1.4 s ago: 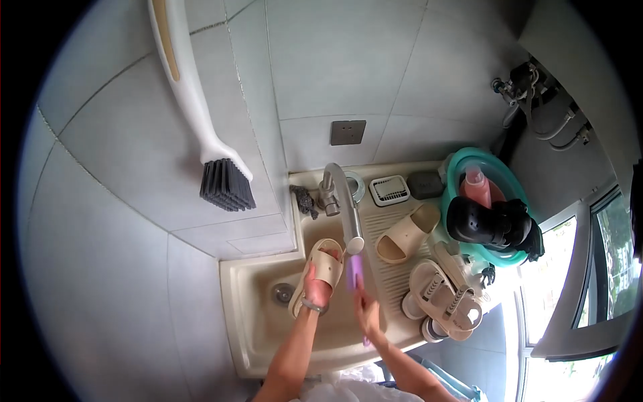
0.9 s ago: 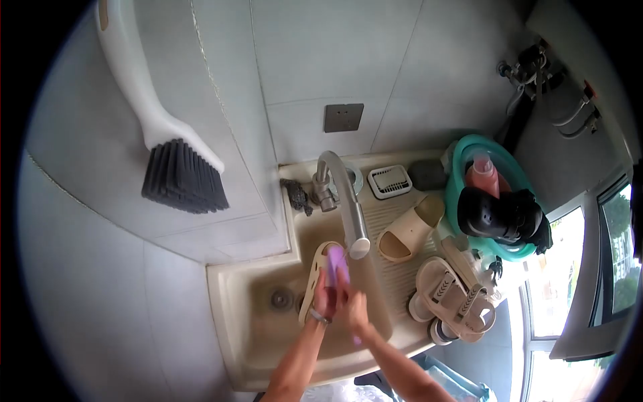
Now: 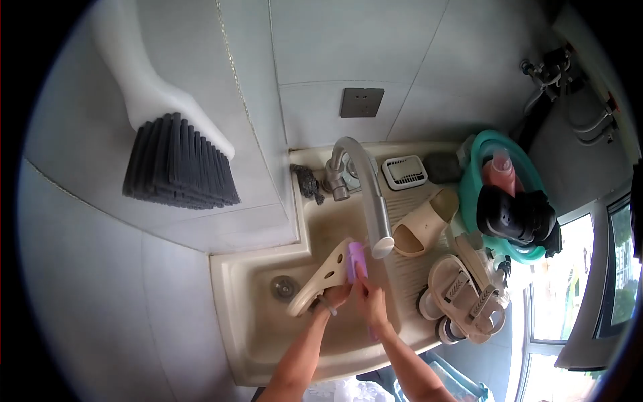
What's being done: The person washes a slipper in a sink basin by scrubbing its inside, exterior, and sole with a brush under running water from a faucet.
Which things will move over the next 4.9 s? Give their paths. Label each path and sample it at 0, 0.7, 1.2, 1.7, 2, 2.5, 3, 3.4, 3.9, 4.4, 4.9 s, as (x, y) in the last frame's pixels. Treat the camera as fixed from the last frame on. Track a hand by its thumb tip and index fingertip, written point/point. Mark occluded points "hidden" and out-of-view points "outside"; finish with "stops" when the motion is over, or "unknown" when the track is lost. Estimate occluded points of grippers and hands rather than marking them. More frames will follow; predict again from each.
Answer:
beige slide slipper: (323, 276) (324, 273) (328, 259) (328, 268) (327, 274) (327, 276) (327, 278) (325, 282) (319, 285) (326, 287) (321, 280)
purple scrub brush: (361, 279) (374, 287) (392, 311) (374, 312) (355, 297) stops
left hand: (354, 279)/(355, 266) (356, 284)/(356, 263) (351, 282)/(353, 281) (352, 282)/(356, 268) (348, 288)/(353, 274) (349, 290)/(357, 272) (351, 290)/(358, 277) (353, 292)/(358, 279) (350, 292)/(356, 276) (350, 294)/(361, 282) (346, 289)/(353, 277)
right hand: (356, 281)/(357, 267) (372, 284)/(374, 267) (388, 312)/(391, 296) (369, 308)/(367, 298) (371, 289)/(372, 279) (378, 280)/(372, 278) (366, 284)/(367, 281) (367, 285)/(368, 281) (367, 293)/(369, 287) (372, 297)/(376, 291) (368, 291)/(368, 281)

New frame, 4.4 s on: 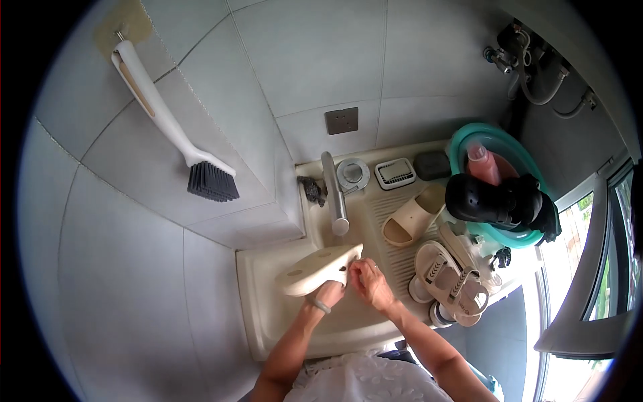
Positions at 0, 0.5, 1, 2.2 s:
beige slide slipper: (321, 269) (319, 265) (317, 266) (308, 271)
left hand: (342, 275)/(349, 264) (339, 272)/(344, 261) (339, 273)/(341, 259) (326, 282)/(330, 272)
right hand: (355, 274)/(356, 269) (351, 270)/(349, 261) (344, 268)/(343, 263) (349, 247)/(352, 244)

